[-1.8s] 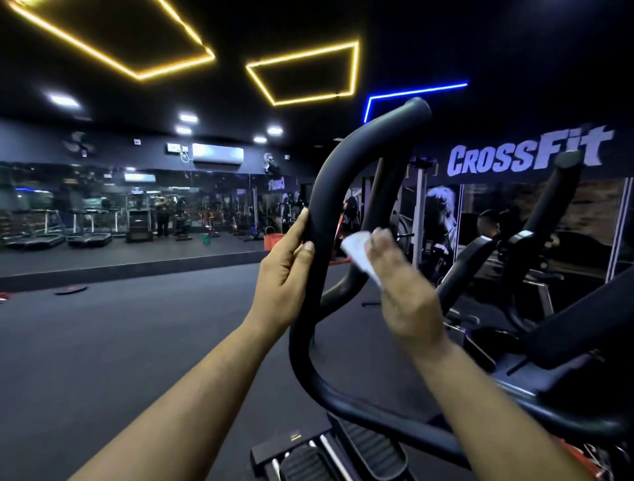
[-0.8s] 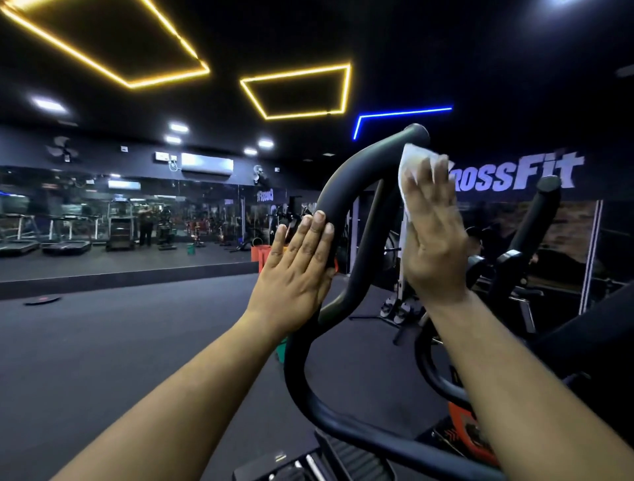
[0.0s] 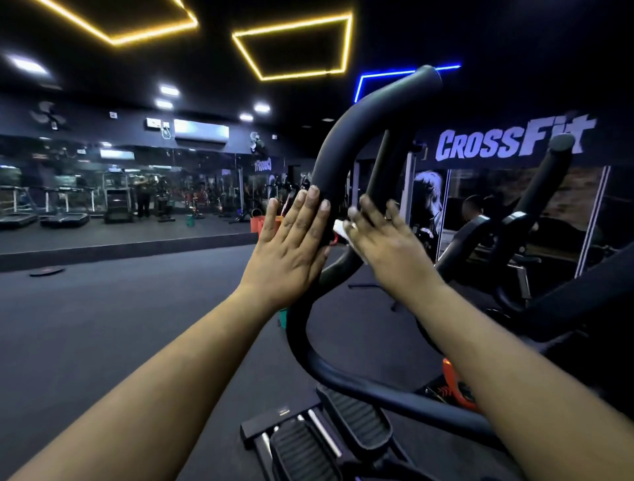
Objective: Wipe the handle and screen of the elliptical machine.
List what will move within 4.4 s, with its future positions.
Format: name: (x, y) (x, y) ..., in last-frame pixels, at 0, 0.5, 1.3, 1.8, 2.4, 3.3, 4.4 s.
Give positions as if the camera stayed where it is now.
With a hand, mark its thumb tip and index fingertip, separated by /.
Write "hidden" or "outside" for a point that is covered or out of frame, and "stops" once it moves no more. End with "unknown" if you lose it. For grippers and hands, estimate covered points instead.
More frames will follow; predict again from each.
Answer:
white folded wipe: (344, 230) (349, 268) (379, 115) (335, 209) (318, 355) hidden (357, 379)
left hand: (325, 243)/(320, 200) (319, 255)/(312, 214) (317, 259)/(312, 213) (304, 290)/(300, 248) (282, 361)/(291, 319) (382, 416)/(374, 380) (304, 402)/(322, 353)
right hand: (373, 241)/(353, 217) (369, 269)/(350, 236) (377, 163)/(365, 127) (336, 253)/(319, 223) (318, 394)/(299, 366) (441, 403)/(450, 404) (343, 406)/(349, 365)

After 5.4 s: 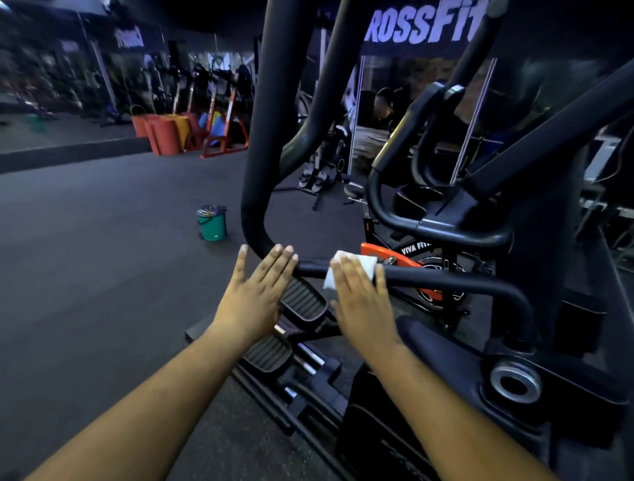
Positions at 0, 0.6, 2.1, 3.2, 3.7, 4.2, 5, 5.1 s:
white folded wipe: (350, 270) (269, 290) (301, 219) (405, 117) (415, 116) (420, 107) (401, 125) (410, 113)
left hand: (281, 301)/(290, 253) (253, 298)/(249, 267) (303, 212)/(304, 215) (393, 152)/(413, 144) (392, 161)/(419, 151) (392, 163)/(418, 154) (390, 164)/(404, 152) (390, 161)/(408, 151)
right hand: (338, 299)/(339, 259) (276, 302)/(262, 281) (303, 215)/(309, 208) (404, 118)/(418, 87) (407, 125)/(428, 97) (413, 112)/(435, 80) (398, 132)/(413, 96) (408, 121)/(421, 79)

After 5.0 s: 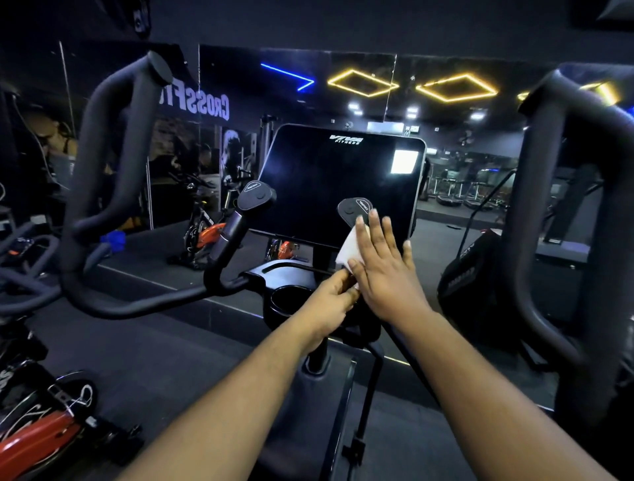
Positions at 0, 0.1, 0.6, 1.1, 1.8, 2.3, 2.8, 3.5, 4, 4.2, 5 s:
white folded wipe: (351, 249) (351, 233) (357, 253) (368, 281) (367, 276) (356, 251) (355, 237) (342, 211) (348, 235) (350, 245) (374, 326)
left hand: (356, 291)/(366, 271) (358, 288)/(363, 267) (338, 268)/(354, 251) (358, 250)/(368, 258) (346, 281)/(341, 244) (274, 229)/(267, 180) (250, 238)/(264, 185) (268, 246)/(264, 183) (270, 245)/(265, 184) (273, 245)/(265, 184) (257, 251)/(264, 185)
right hand: (354, 258)/(365, 218) (350, 242)/(367, 201) (355, 256)/(381, 231) (349, 279)/(366, 262) (355, 274)/(368, 282) (345, 252)/(383, 214) (344, 240)/(384, 200) (345, 224)/(351, 203) (343, 257)/(359, 221) (344, 266)/(364, 229) (360, 323)/(364, 318)

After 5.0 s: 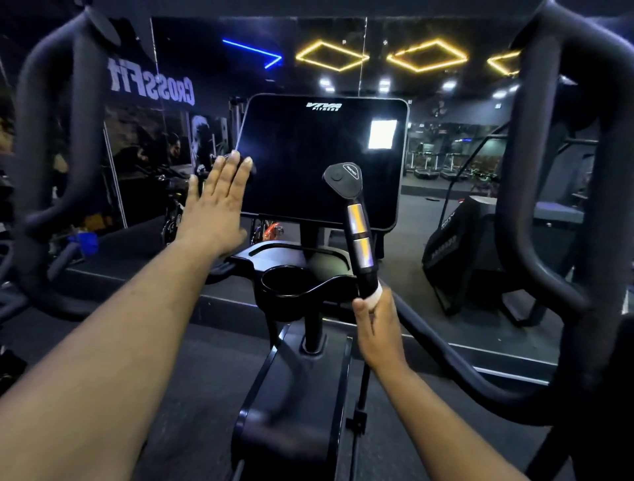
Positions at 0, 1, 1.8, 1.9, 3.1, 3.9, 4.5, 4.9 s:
white folded wipe: (372, 297) (367, 289) (342, 297) (330, 319) (273, 291) (311, 271) (309, 261) (309, 260)
left hand: (241, 232)/(241, 158) (249, 232)/(241, 158) (243, 228)/(240, 159) (243, 229)/(241, 158) (248, 288)/(256, 246) (292, 308)/(263, 266) (296, 305)/(265, 263) (296, 306)/(258, 260)
right hand: (359, 295)/(360, 290) (351, 282)/(357, 286) (361, 335)/(334, 296) (346, 339)/(329, 307) (262, 321)/(269, 287) (287, 298)/(310, 263) (273, 262)/(309, 261) (247, 243)/(257, 256)

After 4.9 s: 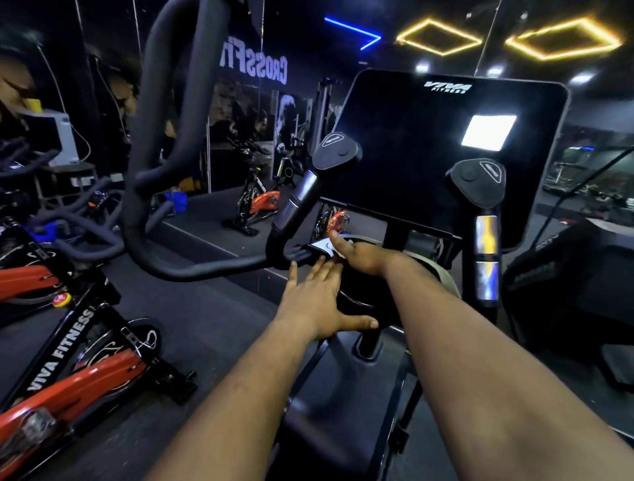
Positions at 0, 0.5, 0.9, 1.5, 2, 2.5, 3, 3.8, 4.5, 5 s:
white folded wipe: (396, 268) (396, 267) (395, 266) (379, 293) (428, 325) (513, 297) (433, 268) (410, 269) (403, 252) (432, 283)
left hand: (375, 319)/(338, 255) (374, 320)/(340, 256) (375, 322)/(339, 258) (379, 322)/(340, 259) (375, 320)/(341, 260) (398, 314)/(387, 270) (395, 310)/(380, 259) (398, 310)/(365, 253) (399, 309)/(363, 255) (400, 312)/(360, 249)
right hand: (330, 234)/(335, 249) (334, 238)/(348, 232) (368, 263)/(383, 269) (377, 307)/(375, 295) (448, 346)/(437, 331) (527, 302)/(521, 291) (423, 281)/(423, 270) (412, 275)/(421, 292) (388, 265)/(397, 248) (435, 294)/(448, 303)

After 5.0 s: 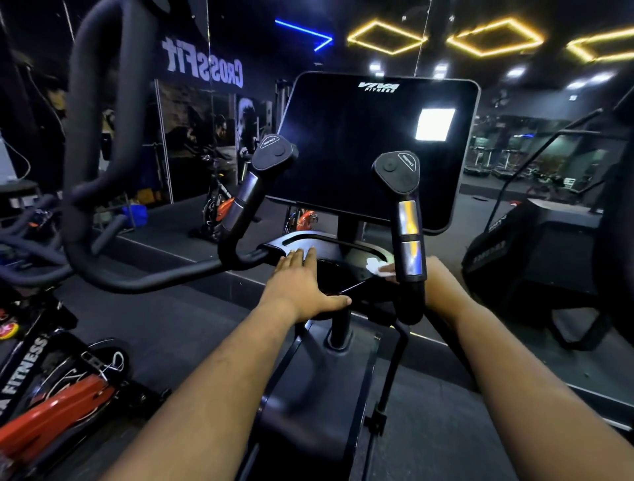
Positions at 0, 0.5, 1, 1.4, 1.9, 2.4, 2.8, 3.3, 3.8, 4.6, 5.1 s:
white folded wipe: (377, 267) (378, 260) (307, 292) (327, 290) (332, 287) (424, 204) (426, 174) (350, 156) (304, 164) (293, 131) (296, 135)
left hand: (350, 297)/(311, 243) (333, 310)/(302, 257) (304, 323)/(285, 253) (305, 331)/(290, 258) (303, 330)/(294, 259) (347, 306)/(331, 239) (355, 278)/(328, 226) (338, 263)/(296, 230) (338, 257)/(299, 229) (339, 261)/(296, 231) (338, 259)/(301, 224)
right hand: (380, 277)/(393, 284) (393, 290)/(390, 264) (305, 308)/(306, 283) (304, 328)/(314, 281) (347, 326)/(322, 292) (445, 234)/(437, 206) (421, 195)/(414, 170) (328, 191)/(338, 160) (295, 196)/(289, 168) (291, 155)/(282, 130) (293, 161)/(285, 135)

